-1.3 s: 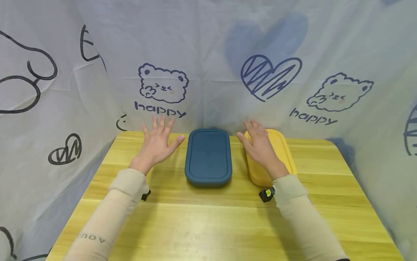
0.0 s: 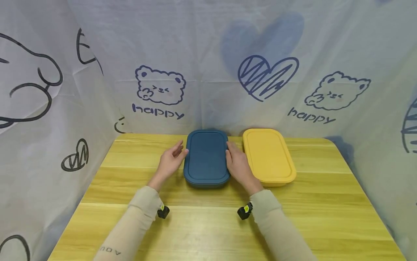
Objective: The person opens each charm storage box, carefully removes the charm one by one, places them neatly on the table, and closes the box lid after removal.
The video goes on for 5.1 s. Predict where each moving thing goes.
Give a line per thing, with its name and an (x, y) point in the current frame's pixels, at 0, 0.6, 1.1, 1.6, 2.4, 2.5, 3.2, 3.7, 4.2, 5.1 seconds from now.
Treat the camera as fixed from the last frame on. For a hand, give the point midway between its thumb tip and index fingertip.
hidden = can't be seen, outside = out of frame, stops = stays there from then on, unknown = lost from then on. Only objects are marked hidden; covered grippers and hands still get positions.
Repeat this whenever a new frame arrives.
blue plastic lid: (207, 156) (207, 155) (207, 155) (207, 156) (208, 155) (208, 155) (208, 153) (207, 152) (204, 150) (195, 151)
left hand: (185, 144) (186, 150) (187, 150) (187, 151) (187, 150) (188, 150) (187, 149) (186, 148) (182, 146) (174, 148)
right hand: (224, 145) (226, 149) (226, 150) (226, 150) (227, 150) (227, 150) (227, 146) (227, 145) (224, 145) (214, 143)

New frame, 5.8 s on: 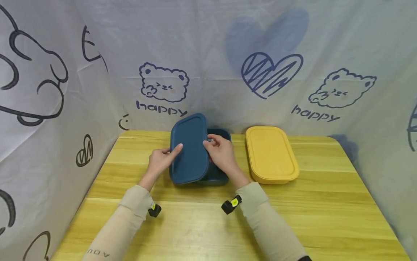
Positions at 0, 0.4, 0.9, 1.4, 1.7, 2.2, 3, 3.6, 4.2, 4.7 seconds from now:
blue plastic lid: (190, 149) (184, 149) (179, 150) (178, 152) (177, 153) (172, 155) (165, 157) (160, 157) (156, 162) (152, 163)
left hand: (179, 149) (178, 151) (173, 150) (172, 150) (172, 148) (171, 144) (162, 133) (157, 131) (149, 135) (144, 139)
right hand: (204, 138) (196, 137) (188, 137) (180, 138) (176, 138) (172, 137) (163, 138) (159, 141) (189, 134) (223, 131)

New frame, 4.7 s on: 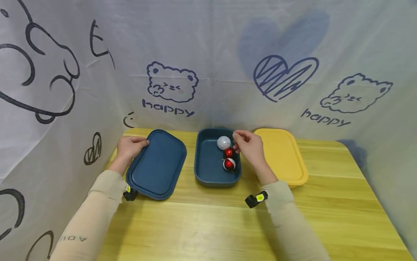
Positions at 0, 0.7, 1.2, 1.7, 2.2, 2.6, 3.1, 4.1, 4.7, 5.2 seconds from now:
blue plastic lid: (158, 165) (155, 170) (154, 171) (152, 172) (147, 171) (135, 169) stops
left hand: (149, 140) (143, 149) (141, 154) (139, 156) (134, 156) (122, 155) (121, 154) (182, 136) (209, 142) (230, 148)
right hand: (231, 133) (278, 144) (298, 154) (298, 159) stops

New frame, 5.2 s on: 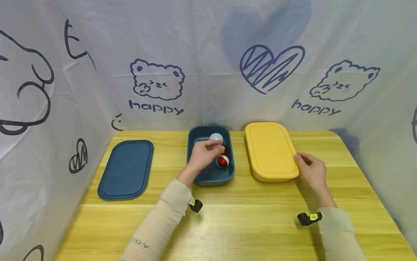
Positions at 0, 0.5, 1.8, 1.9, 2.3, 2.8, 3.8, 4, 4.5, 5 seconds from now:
yellow plastic lid: (272, 149) (272, 149) (272, 150) (272, 150) (272, 149) (272, 149) (272, 144) (271, 142) (265, 141) (255, 139)
left hand: (221, 144) (235, 147) (249, 154) (251, 156) (252, 157) (250, 153) (249, 149) (248, 148) (240, 149) (232, 149)
right hand: (290, 152) (290, 152) (290, 152) (291, 153) (290, 152) (291, 152) (292, 149) (291, 147) (284, 145) (274, 142)

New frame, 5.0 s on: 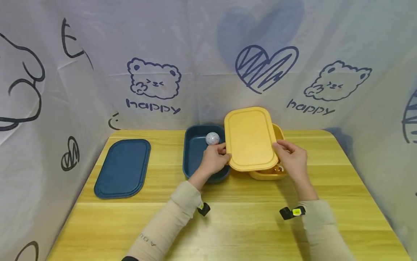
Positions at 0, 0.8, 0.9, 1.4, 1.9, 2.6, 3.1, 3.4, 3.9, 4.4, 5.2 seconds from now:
yellow plastic lid: (251, 138) (222, 136) (217, 136) (200, 136) (187, 137) (179, 143) (177, 147) (175, 149) (168, 149) (163, 149) (157, 153)
left hand: (228, 148) (201, 144) (197, 144) (183, 145) (176, 146) (175, 150) (175, 140) (174, 135) (168, 132) (161, 131) (145, 138)
right hand: (269, 141) (240, 138) (236, 138) (216, 139) (201, 138) (186, 142) (178, 144) (176, 142) (166, 142) (159, 144) (163, 169)

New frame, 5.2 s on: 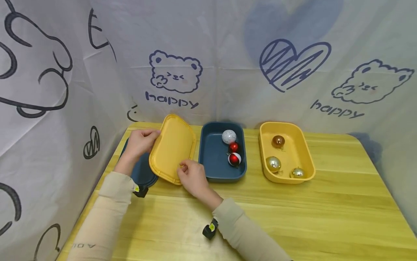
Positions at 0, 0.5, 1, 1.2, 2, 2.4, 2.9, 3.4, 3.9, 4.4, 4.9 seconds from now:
yellow plastic lid: (173, 149) (174, 153) (175, 158) stops
left hand: (163, 132) (158, 140) (158, 150) (159, 152) (160, 155) (160, 158) (159, 158) (159, 158) (161, 157) stops
right hand: (179, 165) (182, 178) (187, 184) stops

